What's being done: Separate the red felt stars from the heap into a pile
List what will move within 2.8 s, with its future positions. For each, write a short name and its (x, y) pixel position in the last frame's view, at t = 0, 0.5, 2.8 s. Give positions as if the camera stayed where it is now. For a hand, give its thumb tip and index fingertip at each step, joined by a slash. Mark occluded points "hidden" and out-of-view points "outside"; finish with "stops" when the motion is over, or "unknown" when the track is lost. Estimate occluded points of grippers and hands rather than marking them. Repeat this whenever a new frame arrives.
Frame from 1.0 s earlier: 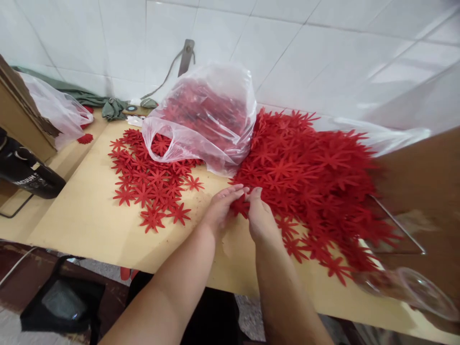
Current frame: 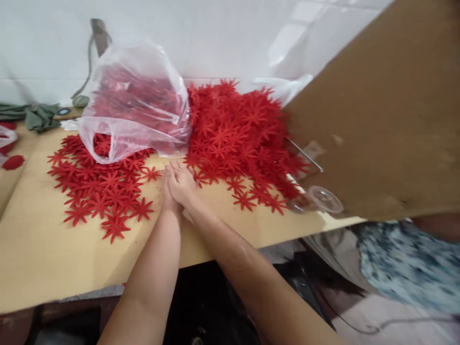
left hand: (166, 169)/(181, 159) (163, 171)/(176, 154) (161, 164)/(187, 152)
right hand: (168, 165)/(165, 167) (165, 173)/(168, 158) (177, 156)/(174, 143)

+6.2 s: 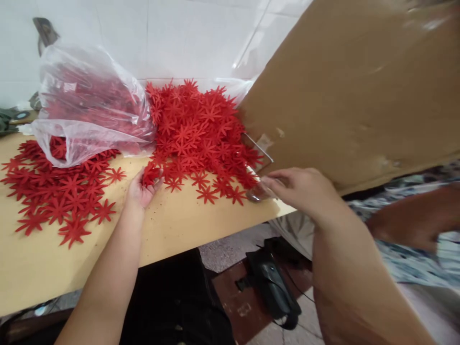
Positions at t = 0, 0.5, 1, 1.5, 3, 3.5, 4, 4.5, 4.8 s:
stack of red felt stars: (150, 175) (155, 183) (162, 177) (152, 183) (152, 177) (161, 177) stops
left hand: (144, 169)/(151, 168) (151, 172)/(151, 169) (152, 167)/(162, 169) (149, 171)/(161, 167) (156, 170)/(159, 168) (158, 168)/(162, 168) (153, 165)/(162, 164) (154, 164)/(166, 165) (153, 164)/(166, 166)
right hand: (257, 180)/(259, 181) (149, 172)/(156, 171) (160, 175)/(161, 175) (162, 181)/(163, 173) (154, 179)/(154, 166) (157, 180)/(154, 171) (183, 167)/(182, 159) (262, 185)/(267, 190) (264, 182)/(272, 187)

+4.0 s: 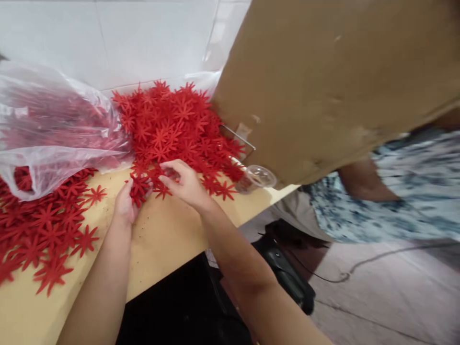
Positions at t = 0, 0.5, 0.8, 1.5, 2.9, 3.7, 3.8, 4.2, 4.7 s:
red felt star: hidden hidden hidden hidden (145, 176) (147, 178) (147, 177) (186, 148) hidden
left hand: (134, 179)/(144, 176) (135, 178)/(148, 177) (134, 178)/(148, 178) (133, 180)/(144, 177) (136, 179)/(140, 179) (144, 180)/(142, 180) stops
right hand: (163, 178)/(161, 168) (250, 180)/(256, 183) (251, 176)/(260, 179) (133, 187)/(131, 176) (146, 169)/(154, 180) (145, 169)/(150, 176) (147, 167)/(153, 177) (183, 145)/(182, 144) (147, 171)/(146, 164)

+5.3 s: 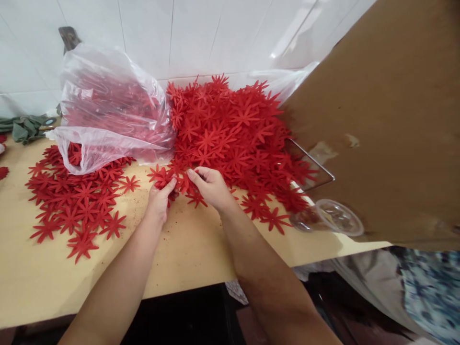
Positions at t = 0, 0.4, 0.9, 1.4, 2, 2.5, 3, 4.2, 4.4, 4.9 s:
stack of red felt stars: (165, 182) (163, 183) (167, 186) (172, 191) (175, 190) (175, 190) (176, 189) (179, 184) (179, 188) (175, 186)
red felt star: (185, 179) (222, 158) hidden hidden hidden hidden hidden hidden hidden hidden
red felt star: hidden hidden (182, 174) (199, 167) (221, 157) hidden hidden hidden hidden hidden
red felt star: hidden hidden hidden hidden hidden hidden hidden hidden (185, 172) (203, 165)
left hand: (179, 179)/(175, 179) (175, 179)/(170, 179) (177, 179)/(175, 177) (168, 173)/(180, 176) (178, 179)/(183, 180) (177, 177)/(183, 179) (180, 179)/(184, 181) (184, 177)/(183, 184) (186, 179)/(186, 183) (183, 178)/(179, 182)
right hand: (187, 172)/(192, 183) (227, 154)/(223, 155) (191, 170)/(189, 171) (178, 182)/(179, 169) (218, 161)/(218, 149) (178, 180)/(176, 176) (226, 157)/(241, 137) (179, 179)/(178, 174) (188, 171)/(188, 173) (205, 158)/(206, 170)

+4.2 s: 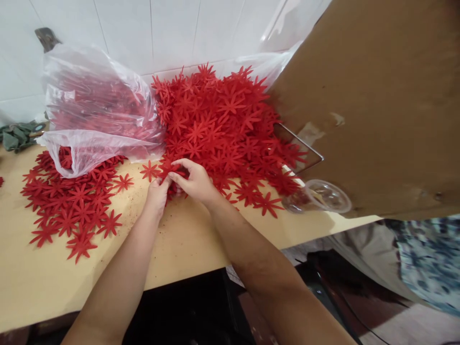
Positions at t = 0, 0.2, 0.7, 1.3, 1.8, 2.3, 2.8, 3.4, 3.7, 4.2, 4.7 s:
red felt star: hidden (174, 166) (191, 158) hidden hidden hidden hidden hidden hidden hidden hidden
red felt star: hidden hidden hidden (177, 161) (207, 149) hidden hidden hidden hidden hidden hidden
red felt star: hidden hidden hidden hidden hidden hidden hidden hidden (178, 166) (186, 160) (195, 152)
left hand: (174, 172)/(174, 179) (176, 173)/(177, 177) (173, 173)/(170, 177) (177, 176)/(171, 178) (178, 176)/(169, 181) (174, 175)/(168, 178) (173, 174)/(165, 176) (173, 175)/(168, 175) (176, 175)/(170, 177) (174, 173)/(168, 175) (178, 175)/(174, 173)
right hand: (169, 174)/(168, 169) (177, 166)/(178, 167) (192, 151)/(196, 163) (179, 161)/(180, 172) (211, 143)/(208, 152) (196, 151)/(200, 158) (185, 158)/(187, 161) (190, 158)/(193, 147) (182, 160)/(186, 167) (189, 155)/(190, 158) (195, 151)/(200, 165)

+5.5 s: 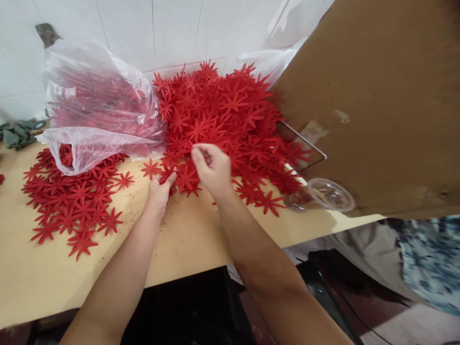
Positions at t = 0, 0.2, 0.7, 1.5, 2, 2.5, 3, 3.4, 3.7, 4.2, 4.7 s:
stack of red felt stars: (167, 176) (161, 174) (157, 174) (168, 176) (173, 178) (171, 171) (172, 174) (171, 178) (169, 181) (171, 175) (170, 181)
left hand: (178, 172)/(173, 171) (172, 170)/(167, 172) (166, 167)/(161, 172) (178, 171)/(174, 177) (181, 178)/(180, 171) (180, 174)/(178, 169) (184, 175)/(178, 174) (177, 177)/(173, 174) (169, 177)/(167, 171) (182, 172)/(177, 171) (180, 173)/(173, 178)
right hand: (194, 152)/(195, 148) (174, 169)/(178, 170) (192, 159)/(190, 149) (223, 148)/(223, 130) (186, 159)/(187, 161) (177, 162)/(183, 174) (180, 161)/(184, 168) (191, 152)/(195, 161) (194, 149)/(199, 164) (175, 165)/(177, 170) (185, 155)/(187, 158)

